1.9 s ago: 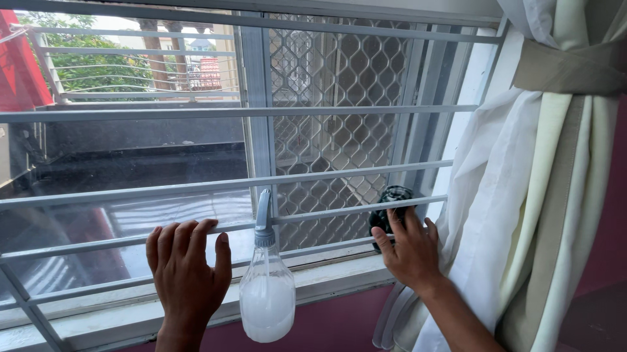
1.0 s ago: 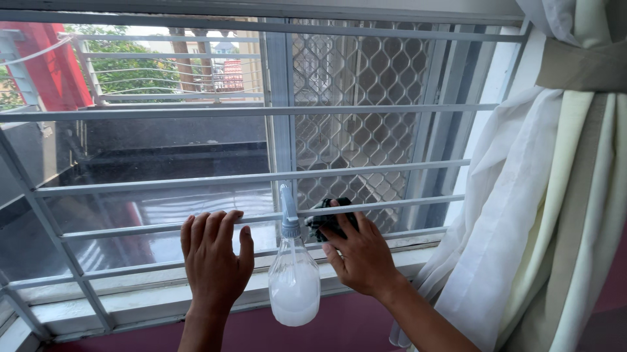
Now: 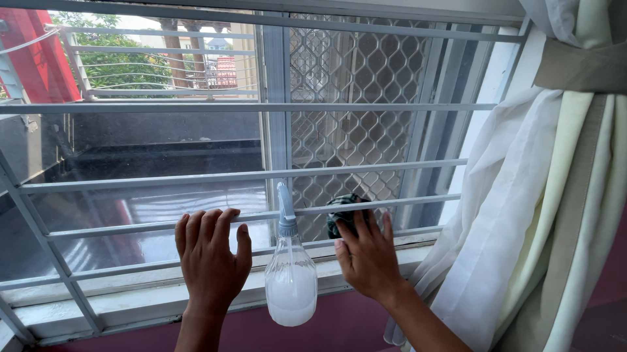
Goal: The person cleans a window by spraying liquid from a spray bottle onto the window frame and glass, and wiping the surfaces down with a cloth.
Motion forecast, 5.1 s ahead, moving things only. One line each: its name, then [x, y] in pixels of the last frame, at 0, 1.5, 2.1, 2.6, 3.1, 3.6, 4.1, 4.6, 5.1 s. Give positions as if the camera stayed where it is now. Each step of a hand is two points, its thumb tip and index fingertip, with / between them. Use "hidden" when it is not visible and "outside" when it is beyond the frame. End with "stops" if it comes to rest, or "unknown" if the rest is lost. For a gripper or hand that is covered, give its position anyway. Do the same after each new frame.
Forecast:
dark green plaid cloth: [347, 213] [421, 210] [341, 211] [341, 214] [416, 204] [425, 207] [362, 207] [328, 214] [402, 212]
right hand: [339, 242]/[339, 220] [408, 215]/[435, 194] [324, 237]/[334, 210] [342, 240]/[337, 224] [402, 215]/[423, 195] [411, 207]/[442, 199] [344, 217]/[379, 196] [323, 226]/[336, 203] [406, 215]/[416, 195]

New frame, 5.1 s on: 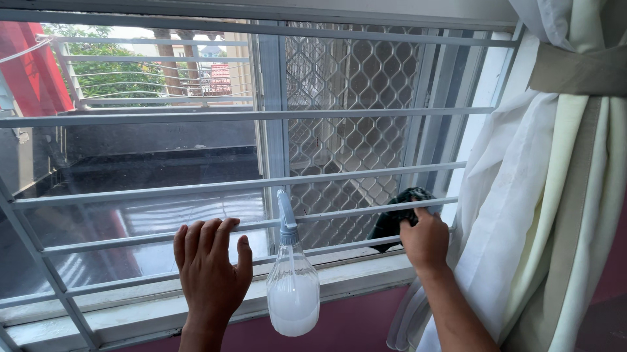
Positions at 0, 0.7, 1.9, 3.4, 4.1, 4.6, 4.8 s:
dark green plaid cloth: [402, 215] [410, 215] [402, 217] [475, 196] [447, 216] [456, 198] [459, 185]
left hand: [243, 238]/[233, 220] [243, 239]/[233, 223] [243, 242]/[231, 223] [352, 284]/[353, 256] [358, 279]/[353, 250] stops
right hand: [406, 218]/[415, 198] [397, 212]/[418, 212] [380, 219]/[419, 200] [475, 201]/[481, 186] [453, 220]/[450, 208] [459, 203]/[462, 189] [462, 187]/[465, 175]

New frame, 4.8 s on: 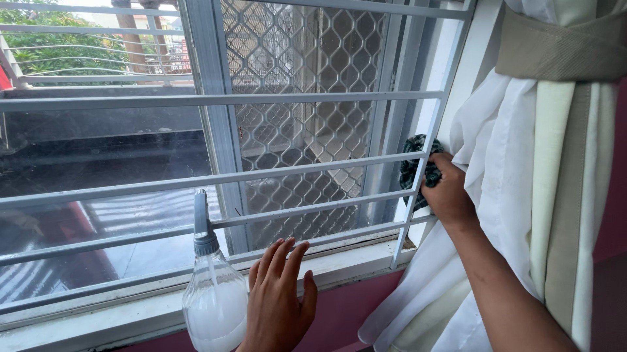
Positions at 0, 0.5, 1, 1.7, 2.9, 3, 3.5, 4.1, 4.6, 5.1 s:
dark green plaid cloth: [418, 171] [404, 204] [415, 177] [404, 199] [417, 188] [418, 189] [415, 199] [452, 105] [458, 41] [431, 114]
left hand: [306, 277]/[302, 245] [299, 278]/[298, 246] [236, 279]/[204, 251] [178, 245]/[170, 217] [304, 236]/[296, 203] [304, 235]/[297, 204] [304, 237]/[296, 204] [315, 240]/[308, 209] [330, 143]/[325, 87] [321, 159]/[320, 108]
right hand: [421, 173]/[424, 160] [410, 205]/[407, 195] [420, 179]/[421, 170] [410, 199]/[406, 191] [409, 183]/[416, 173] [410, 185]/[417, 174] [421, 191]/[424, 174] [466, 82]/[456, 89] outside [447, 88]/[446, 83]

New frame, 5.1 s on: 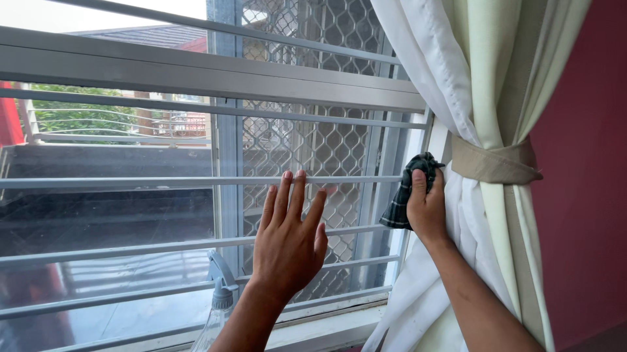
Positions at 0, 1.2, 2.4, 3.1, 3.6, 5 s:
clear spray bottle with grey-blue trigger: [217, 323] [217, 323] outside outside outside outside
dark green plaid cloth: [409, 190] [395, 312] [381, 322] [390, 324] [424, 341] [356, 313]
left hand: [320, 226]/[320, 188] [245, 308]/[203, 291] [219, 283]/[217, 296] [278, 335]/[283, 320] outside outside
right hand: [418, 172]/[419, 167] [399, 307]/[395, 292] [388, 313]/[382, 297] [404, 311]/[396, 297] [428, 322]/[417, 311] [350, 321]/[348, 305]

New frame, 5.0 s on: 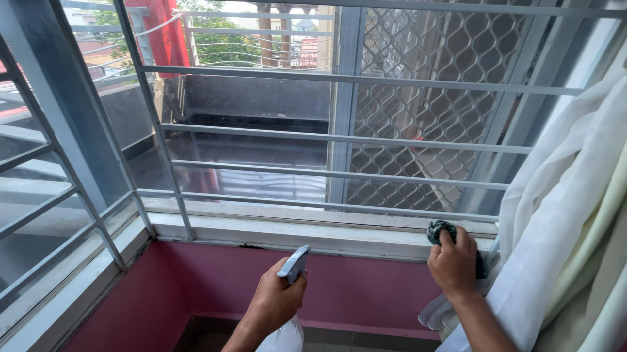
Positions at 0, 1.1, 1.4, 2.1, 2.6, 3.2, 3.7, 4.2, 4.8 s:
clear spray bottle with grey-blue trigger: [286, 321] [280, 341] outside outside outside [193, 341] [193, 350] [176, 351] [170, 327]
dark green plaid cloth: [449, 239] [383, 239] [393, 238] [365, 235] [291, 230] [223, 226] [263, 234] [260, 233] [210, 224]
left hand: [304, 276]/[304, 279] [295, 279]/[293, 288] [283, 285]/[283, 292] [243, 297]/[242, 305] [219, 297]/[223, 303] [199, 286]/[204, 284] [198, 291]/[203, 289] [182, 293]/[186, 293] [169, 273]/[173, 278]
right hand: [440, 244]/[442, 230] [379, 246]/[375, 234] [390, 244]/[385, 233] [362, 241]/[358, 230] [292, 238]/[282, 224] [226, 231]/[215, 219] [266, 247]/[256, 230] [267, 244]/[262, 222] [213, 234]/[206, 215]

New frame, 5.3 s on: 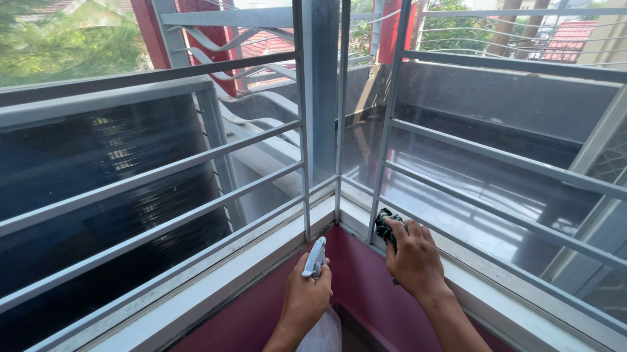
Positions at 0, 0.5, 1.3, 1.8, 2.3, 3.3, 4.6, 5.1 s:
clear spray bottle with grey-blue trigger: [321, 315] [303, 335] [280, 335] [298, 312] [287, 293] [285, 297] [269, 300] [238, 279]
dark green plaid cloth: [388, 229] [400, 242] [358, 264] [332, 232] [332, 232] [329, 230] [355, 210] [347, 159]
left hand: [328, 264]/[330, 263] [310, 278]/[313, 278] [291, 279]/[297, 277] [304, 256]/[303, 263] [296, 266]/[295, 269] [295, 263]/[297, 263] [273, 240]/[277, 237] [241, 208]/[245, 198]
right hand: [390, 241]/[389, 217] [401, 258]/[399, 235] [358, 261]/[365, 233] [328, 225]/[338, 201] [321, 207]/[323, 204] [325, 224]/[319, 200] [349, 196]/[356, 167] [346, 145]/[360, 115]

